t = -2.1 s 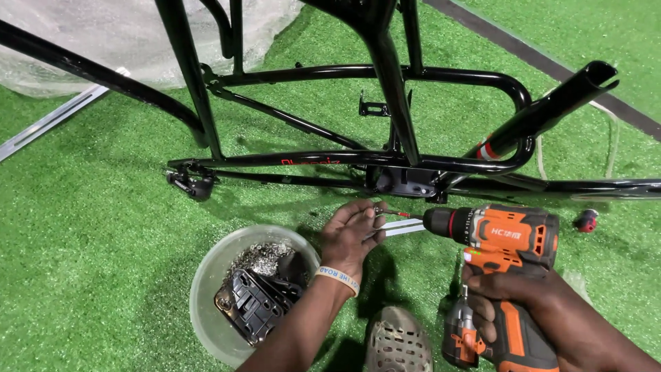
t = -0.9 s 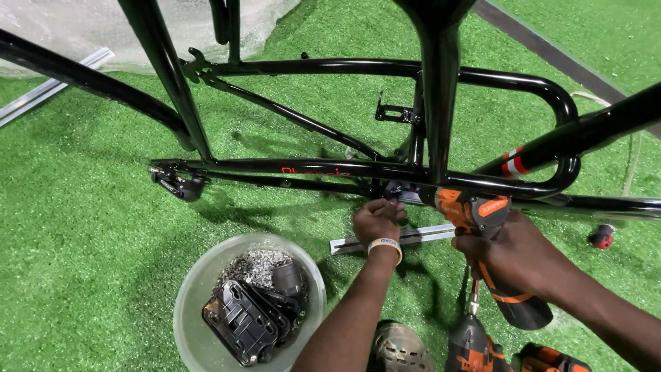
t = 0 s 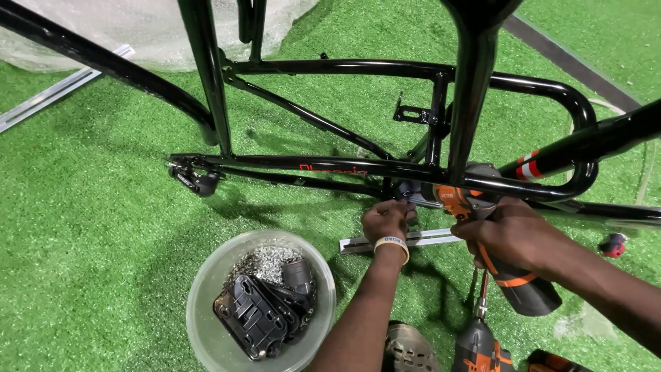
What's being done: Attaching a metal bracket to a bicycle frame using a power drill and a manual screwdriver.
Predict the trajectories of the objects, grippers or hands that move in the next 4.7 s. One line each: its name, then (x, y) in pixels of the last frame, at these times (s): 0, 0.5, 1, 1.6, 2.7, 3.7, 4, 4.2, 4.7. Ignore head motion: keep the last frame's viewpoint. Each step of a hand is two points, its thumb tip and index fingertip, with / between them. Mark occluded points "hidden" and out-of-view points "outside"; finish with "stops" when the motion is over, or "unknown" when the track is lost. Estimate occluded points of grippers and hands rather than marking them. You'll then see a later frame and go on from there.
orange and black cordless drill with round chuck: (465, 197) (461, 202) (471, 211) (476, 210) (454, 188) (455, 185) (453, 181) (453, 179) (453, 171)
left hand: (407, 202)/(400, 200) (409, 200)/(401, 205) (407, 201)/(400, 207) (405, 211)/(395, 205) (406, 201)/(398, 202) (404, 202)/(407, 212) (404, 203)/(409, 210) (406, 205)/(408, 209) (411, 214)/(408, 215)
right hand: (455, 228)/(468, 253) (453, 235)/(470, 252) (456, 243)/(459, 244) (461, 239)/(467, 245) (459, 223)/(467, 233) (453, 210)/(451, 204) (445, 214)/(442, 179) (449, 218)/(448, 213) (441, 209)/(443, 205)

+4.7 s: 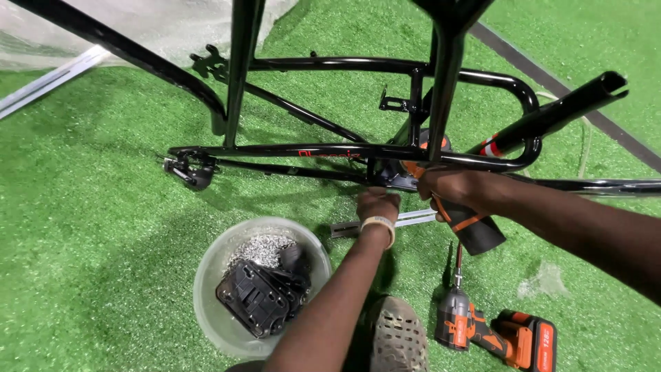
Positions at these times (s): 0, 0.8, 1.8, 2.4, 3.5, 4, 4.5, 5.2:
orange and black cordless drill with round chuck: (429, 160) (471, 240) (552, 245) (551, 246) (461, 189) (455, 145) (450, 145) (446, 140)
small silver screw: hidden hidden (378, 199) (404, 206) hidden hidden hidden hidden
left hand: (394, 201)/(391, 202) (277, 250)/(275, 246) (370, 195)/(381, 198) (399, 203)/(400, 200) (381, 273)/(368, 228) (366, 284)/(368, 226) stops
right hand: (420, 193)/(422, 190) (460, 278)/(460, 281) (511, 293)/(511, 299) (514, 292)/(505, 294) (456, 216)/(460, 230) (438, 181)/(442, 192) (434, 174)/(441, 188) (431, 177)/(434, 183)

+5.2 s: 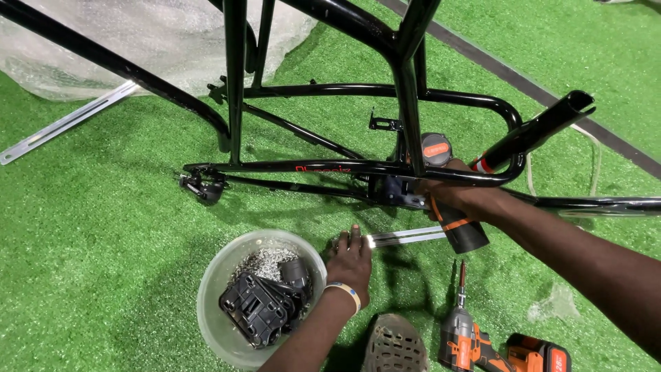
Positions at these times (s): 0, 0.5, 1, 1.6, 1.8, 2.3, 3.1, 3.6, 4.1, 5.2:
orange and black cordless drill with round chuck: (434, 154) (429, 156) (429, 155) (431, 150) (431, 152) (433, 150) (432, 152) (442, 165) (502, 247) (526, 256)
small silver screw: hidden hidden hidden hidden hidden hidden hidden hidden (303, 247) (388, 244)
left hand: (360, 300)/(367, 238) (371, 295)/(371, 237) (373, 143)/(356, 142) (392, 149)/(378, 168) (391, 150)/(378, 168) (390, 151)/(378, 164) (265, 262)/(270, 259) (288, 263)/(278, 263) (313, 249)/(308, 251) (385, 244)/(385, 243)
right hand: (420, 190)/(423, 195) (417, 188)/(422, 190) (411, 180)/(418, 190) (408, 174)/(413, 184) (410, 173)/(412, 184) (406, 183)/(413, 189) (416, 190)/(420, 186) (430, 202)/(447, 209) (483, 286)/(483, 294) (498, 308)/(500, 312)

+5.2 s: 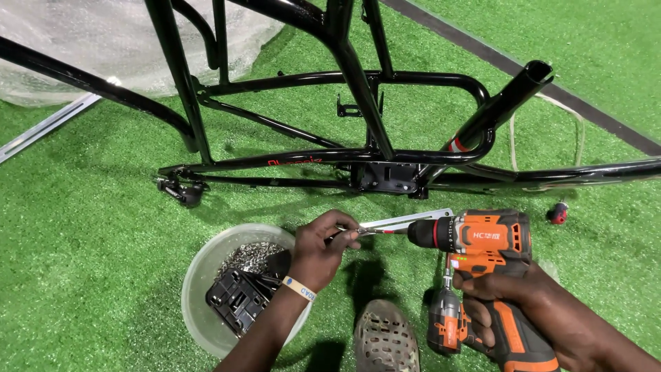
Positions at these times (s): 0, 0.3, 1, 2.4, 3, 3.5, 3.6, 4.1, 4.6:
orange and black cordless drill with round chuck: (491, 235) (463, 234) (437, 150) (438, 136) (443, 137) (442, 135) stops
small silver screw: (360, 231) (380, 211) hidden hidden hidden hidden hidden hidden hidden
left hand: (357, 232)/(357, 231) (349, 229)/(356, 205) (332, 154)/(303, 147) (331, 151)/(317, 152) stops
right hand: (465, 287)/(467, 292) (453, 275)/(455, 278) (434, 179)/(437, 191) (439, 181)/(442, 180) (454, 193)/(456, 191) (454, 197)/(455, 195) (453, 199)/(455, 196) (442, 201)/(443, 198) (426, 190)/(428, 185)

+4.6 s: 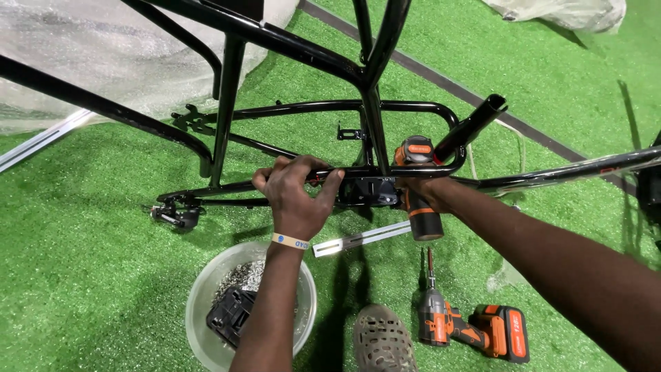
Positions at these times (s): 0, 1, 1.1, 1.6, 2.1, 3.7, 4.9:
orange and black cordless drill with round chuck: (416, 155) (449, 262) (468, 281) (497, 263) stops
long slotted silver metal bracket: (366, 238) (366, 238) (366, 238) (366, 238) (369, 253) (457, 267) (457, 267)
stubby red and black screwdriver: (517, 220) (517, 220) (517, 220) (517, 220) (517, 220) hidden (394, 276)
left hand: (336, 171)/(325, 170) (338, 170)/(324, 164) (338, 168)/(323, 164) (372, 234)/(369, 222) (357, 273)/(354, 255) (307, 279)/(308, 256) (261, 278)/(259, 272)
right hand: (411, 203)/(411, 199) (471, 280)/(470, 272) (492, 289)/(490, 271) (510, 277)/(522, 265) (466, 280)/(471, 264) (501, 223)/(502, 225) (393, 279)/(389, 271)

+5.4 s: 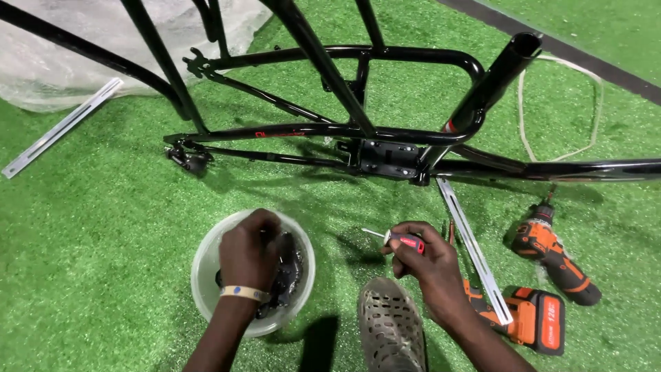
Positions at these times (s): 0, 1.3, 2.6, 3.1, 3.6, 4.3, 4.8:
long slotted silver metal bracket: (473, 249) (473, 249) (513, 220) (433, 158) (469, 147) (422, 192) (382, 191)
stubby red and black screwdriver: (405, 242) (484, 247) (653, 202) (572, 115) (545, 131) (504, 205) (454, 216)
small silver screw: hidden (441, 237) (635, 167) (544, 102) (507, 132) (481, 194) (430, 206)
left hand: (283, 231)/(284, 228) (439, 237)/(439, 233) (459, 210)/(495, 207) (425, 164)/(420, 147) (460, 150)/(453, 128) (400, 219)/(378, 222) (373, 228)/(381, 227)
right hand: (394, 247)/(395, 233) (474, 240)/(469, 246) outside (602, 91)/(567, 110) (554, 108)/(536, 130) (521, 191)/(506, 202) (468, 202)/(455, 214)

